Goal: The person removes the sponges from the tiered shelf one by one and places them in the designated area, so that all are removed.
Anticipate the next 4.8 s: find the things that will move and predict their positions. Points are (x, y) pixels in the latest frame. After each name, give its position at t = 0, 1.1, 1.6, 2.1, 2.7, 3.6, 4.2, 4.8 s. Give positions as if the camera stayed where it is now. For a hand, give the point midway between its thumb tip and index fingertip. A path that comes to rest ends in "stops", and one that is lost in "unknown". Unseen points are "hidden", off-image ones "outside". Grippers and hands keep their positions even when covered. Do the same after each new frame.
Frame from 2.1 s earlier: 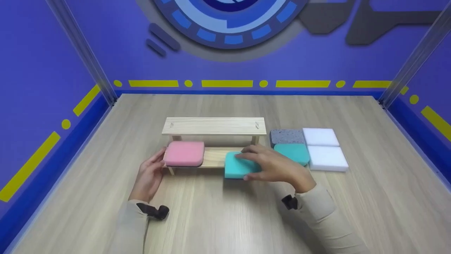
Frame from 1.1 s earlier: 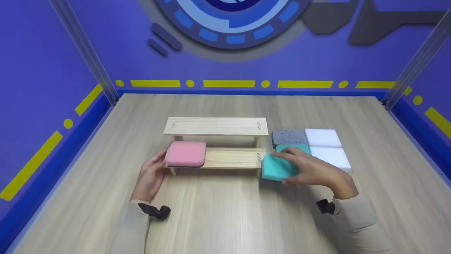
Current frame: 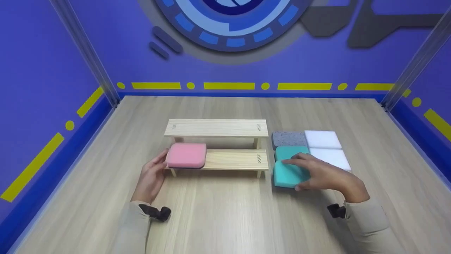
right hand: (291, 178) (296, 183) (295, 183) (296, 182) (296, 183) (296, 181) (293, 170) (279, 157)

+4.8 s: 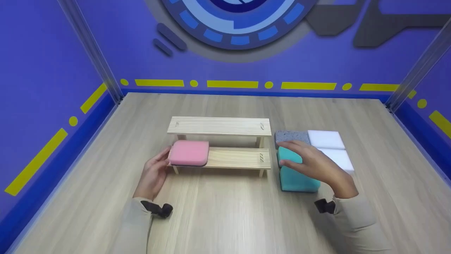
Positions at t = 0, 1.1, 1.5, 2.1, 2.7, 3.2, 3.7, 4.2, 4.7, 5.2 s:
pink sponge: (189, 152) (189, 152) (189, 152) (189, 152) (188, 152) (189, 152) (196, 156) (200, 158) (203, 159) (207, 160)
right hand: (281, 157) (231, 150) (217, 149) (203, 152) (192, 156) (194, 157) (199, 160) (204, 162) (207, 164) (210, 166)

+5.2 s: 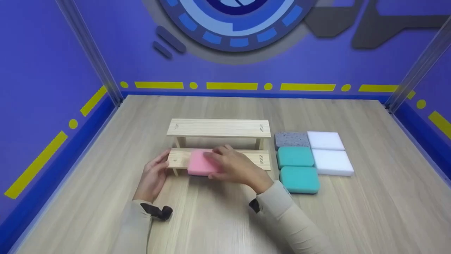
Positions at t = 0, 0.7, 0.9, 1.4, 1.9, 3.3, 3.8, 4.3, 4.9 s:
pink sponge: (206, 162) (209, 163) (212, 162) (228, 158) (240, 157) (287, 160) (303, 164) (315, 169) (327, 173)
right hand: (210, 168) (213, 168) (215, 167) (229, 162) (241, 162) (288, 166) (302, 168) (315, 173) (326, 178)

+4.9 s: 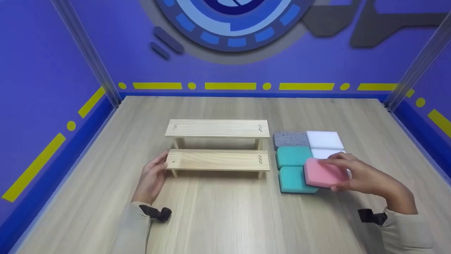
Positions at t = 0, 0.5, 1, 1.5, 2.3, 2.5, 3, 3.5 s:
pink sponge: (326, 173) (334, 174) (341, 176) (342, 178) (338, 180) stops
right hand: (326, 178) (335, 178) (343, 180) (343, 182) (338, 183) stops

